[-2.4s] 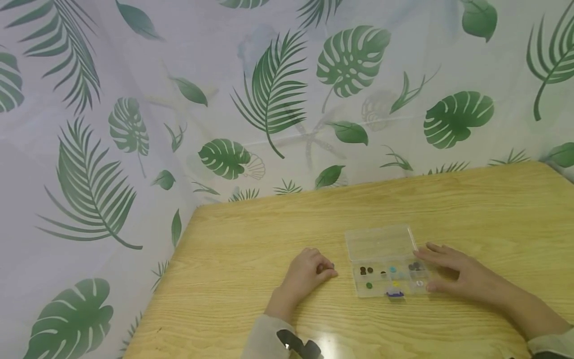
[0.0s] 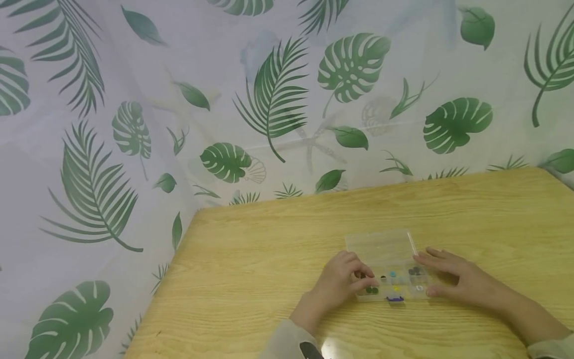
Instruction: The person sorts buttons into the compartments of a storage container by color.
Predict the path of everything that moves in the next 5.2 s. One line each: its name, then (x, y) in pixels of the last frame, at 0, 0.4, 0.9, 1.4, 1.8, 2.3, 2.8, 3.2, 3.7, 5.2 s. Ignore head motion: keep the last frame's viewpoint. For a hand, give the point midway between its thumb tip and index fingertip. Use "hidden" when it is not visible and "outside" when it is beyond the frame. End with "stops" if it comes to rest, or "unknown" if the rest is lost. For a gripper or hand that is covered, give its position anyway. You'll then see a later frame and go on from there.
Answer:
left hand: (375, 273) (362, 264) (342, 253) (334, 254) (333, 257) (333, 258) (333, 259) (335, 257) (345, 258) (402, 271)

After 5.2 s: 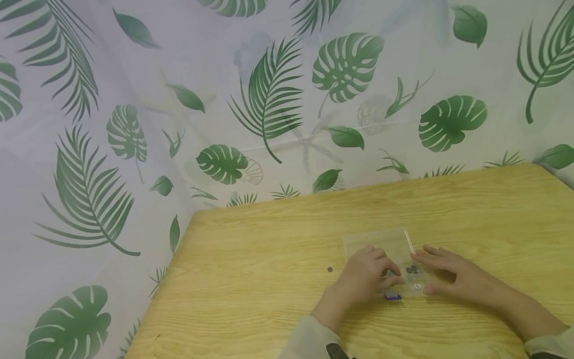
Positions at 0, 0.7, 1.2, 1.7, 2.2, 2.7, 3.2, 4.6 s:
left hand: (399, 269) (384, 264) (361, 258) (345, 256) (336, 256) (337, 262) (338, 264) (361, 255)

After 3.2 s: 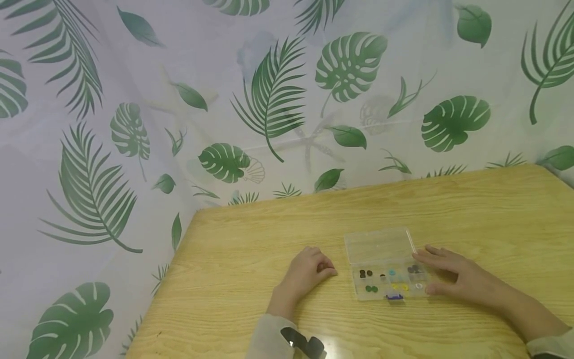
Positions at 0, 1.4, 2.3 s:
left hand: (340, 263) (363, 254) (401, 252)

